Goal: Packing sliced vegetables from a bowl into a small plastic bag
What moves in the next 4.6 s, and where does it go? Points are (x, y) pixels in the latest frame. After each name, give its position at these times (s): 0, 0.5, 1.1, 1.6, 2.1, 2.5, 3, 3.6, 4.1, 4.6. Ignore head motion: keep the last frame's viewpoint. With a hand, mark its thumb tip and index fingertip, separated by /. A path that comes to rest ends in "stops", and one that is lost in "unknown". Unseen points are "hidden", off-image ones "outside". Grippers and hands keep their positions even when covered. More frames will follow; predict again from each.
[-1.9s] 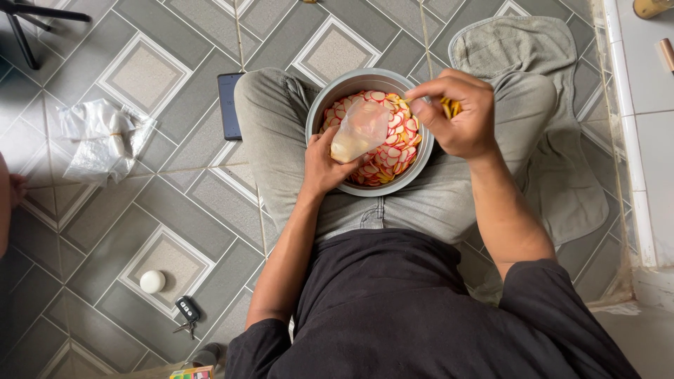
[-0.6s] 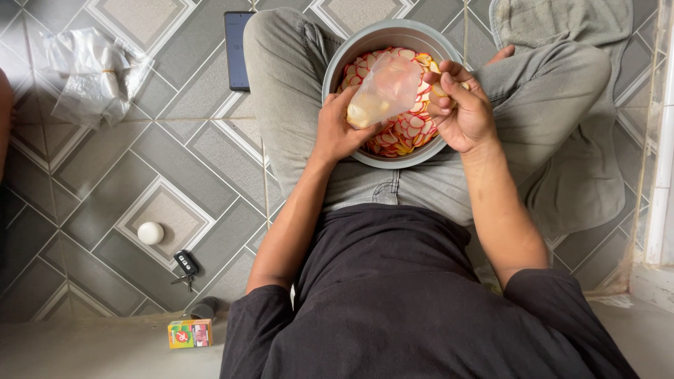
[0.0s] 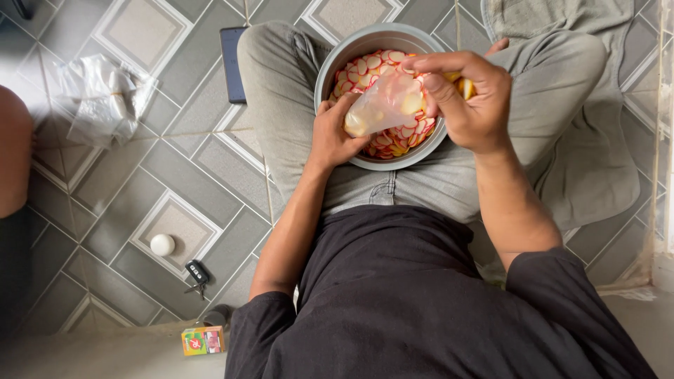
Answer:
handful of yellow-edged slices: (459, 84) (454, 83) (455, 84) (454, 81) (472, 81) (456, 72) (497, 59) (480, 68) (489, 57) (450, 73)
right hand: (423, 79)/(421, 71) (462, 64)/(443, 63) (460, 69)/(446, 46) (438, 72)/(429, 71) (466, 77)/(447, 61) (451, 69)/(439, 51) (515, 52)/(490, 36) (475, 80)/(450, 42) (458, 56)/(452, 24) (419, 63)/(400, 37)

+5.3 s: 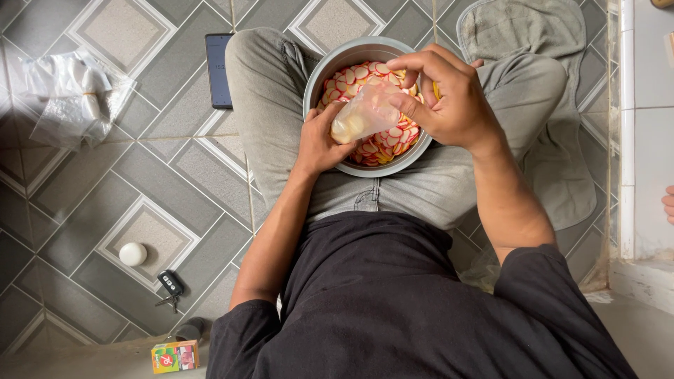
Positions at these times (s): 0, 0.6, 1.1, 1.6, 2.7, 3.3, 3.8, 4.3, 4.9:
small clear plastic bag: (364, 114) (362, 111) (319, 94) (319, 94) (331, 97) stops
handful of yellow-edged slices: hidden hidden hidden hidden hidden hidden hidden (398, 124) (401, 102)
left hand: (355, 143)/(347, 106) (357, 140)/(344, 103) (349, 121)/(326, 101) (346, 124)/(324, 97) (353, 119)/(327, 97) (353, 122)/(329, 98) stops
right hand: (392, 99)/(393, 70) (409, 108)/(377, 84) (388, 129)/(382, 118) (380, 110)/(385, 109) (383, 157)/(380, 132) (387, 146)/(389, 141) (385, 152)/(393, 149) (391, 134)/(391, 126) (410, 100)/(403, 97)

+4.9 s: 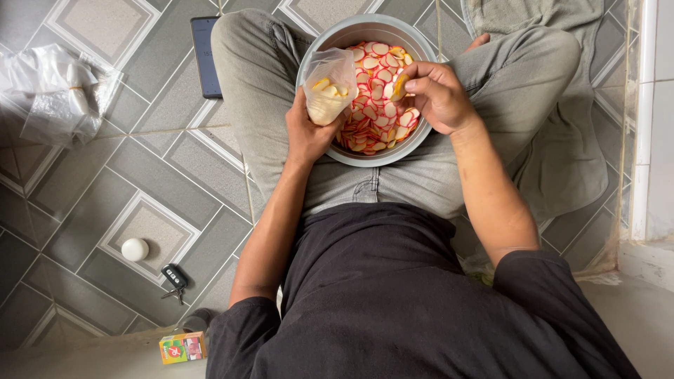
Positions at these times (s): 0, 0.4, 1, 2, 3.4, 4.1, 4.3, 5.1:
small clear plastic bag: (330, 85) (308, 81) (293, 78) (293, 78) stops
handful of yellow-edged slices: (400, 88) (379, 106) hidden hidden (396, 91) (387, 98) (386, 95) hidden
left hand: (345, 111)/(323, 86) (342, 103)/(313, 85) (334, 99)/(300, 82) (335, 100)/(301, 82) (338, 99)/(304, 83) (338, 100)/(304, 83) (337, 100)/(304, 83) (332, 101)/(304, 81)
right hand: (410, 86)/(402, 83) (374, 80)/(377, 94) (344, 138)/(348, 130) (341, 129)/(346, 126) (397, 71)/(381, 78) (380, 87)/(365, 73) (378, 82)/(368, 73) (404, 63)/(405, 79)

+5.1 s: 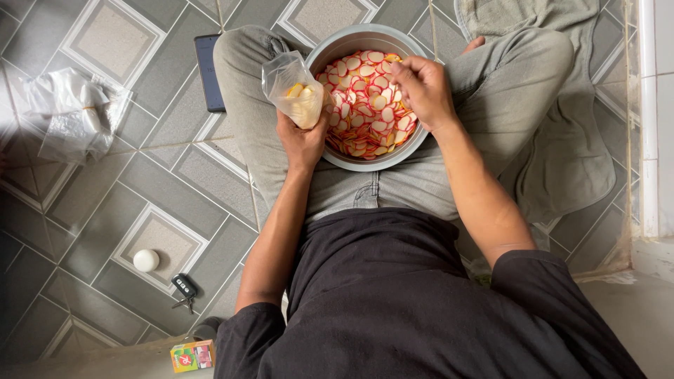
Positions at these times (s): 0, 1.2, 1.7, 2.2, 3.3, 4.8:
small clear plastic bag: (294, 89) (293, 89) (292, 89) (292, 90) (279, 94) (286, 77)
right hand: (394, 68)/(397, 83) (379, 99)/(387, 98) (350, 137)/(354, 130) (362, 131)/(365, 126) (339, 84)/(338, 64) (339, 127)/(354, 121)

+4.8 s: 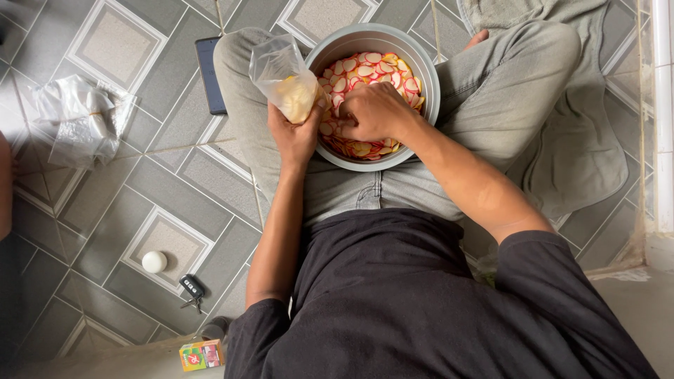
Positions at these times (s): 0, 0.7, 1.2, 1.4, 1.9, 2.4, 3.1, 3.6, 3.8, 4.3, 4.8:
small clear plastic bag: (284, 79) (316, 79) (318, 84) (296, 92) (287, 89) stops
handful of yellow-edged slices: hidden hidden hidden (360, 87) hidden hidden hidden hidden hidden (360, 91) (388, 76)
left hand: (323, 103)/(293, 86) (334, 101)/(300, 80) (338, 105)/(304, 82) (325, 101)/(292, 87) (322, 95)/(288, 87) (324, 97)/(291, 88) (324, 97)/(291, 88) (325, 98)/(292, 89) (325, 98)/(291, 90) (324, 99)/(291, 90) (318, 102)/(290, 89)
right hand: (338, 128)/(353, 121) (332, 122)/(349, 118) (344, 116)/(354, 112) (340, 87)/(343, 95) (323, 106)/(332, 105) (333, 120)/(340, 109) (336, 116)/(341, 111) (339, 115)/(341, 110) (337, 117)/(339, 111) (337, 106)/(341, 96) (388, 58)/(381, 60)

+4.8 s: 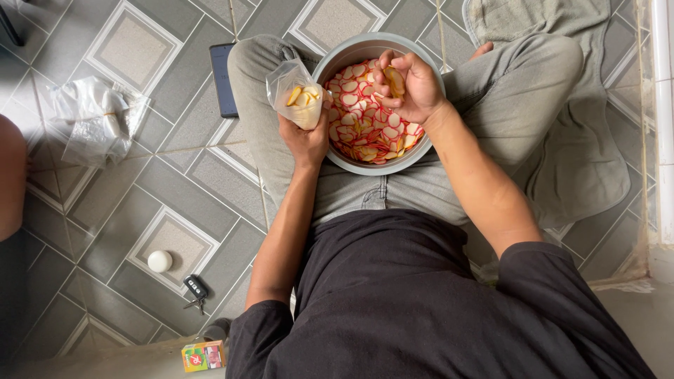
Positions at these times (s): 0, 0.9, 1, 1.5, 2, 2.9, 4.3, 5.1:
right hand: (395, 63)/(388, 65) (345, 142)/(353, 135) (343, 146)/(352, 136) (348, 139)/(353, 130) (340, 124)/(349, 111) (349, 138)/(358, 131) (346, 142)/(351, 137) (393, 74)/(392, 72)

